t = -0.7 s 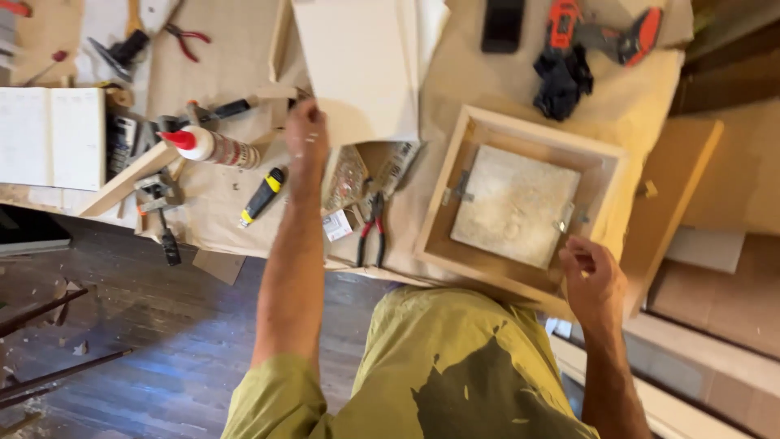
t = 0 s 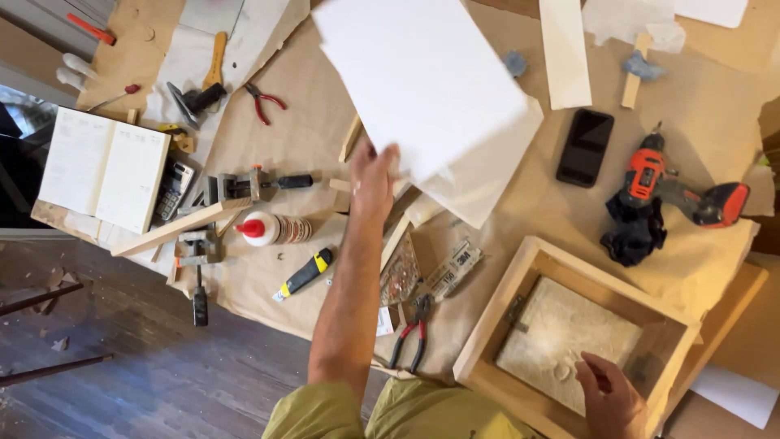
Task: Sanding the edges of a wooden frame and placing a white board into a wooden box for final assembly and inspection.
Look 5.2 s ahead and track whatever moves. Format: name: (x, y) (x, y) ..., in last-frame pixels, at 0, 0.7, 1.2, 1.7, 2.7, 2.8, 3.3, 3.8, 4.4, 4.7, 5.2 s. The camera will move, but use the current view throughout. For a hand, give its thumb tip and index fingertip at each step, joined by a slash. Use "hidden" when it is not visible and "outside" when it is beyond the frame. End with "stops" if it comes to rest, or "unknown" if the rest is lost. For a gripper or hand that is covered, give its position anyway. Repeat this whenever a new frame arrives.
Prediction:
white boards stack: (418, 79) outside hidden hidden outside stops
wooden box frame with stone tile: (573, 344) (573, 344) (573, 344) (573, 344) (573, 344) (573, 344) (573, 344) (558, 332) (558, 341) (555, 338) (551, 338)
left hand: (397, 148)/(391, 136) outside/(371, 1) outside outside outside outside (427, 229)/(436, 234) (467, 344)/(456, 319) (459, 361)/(443, 365) stops

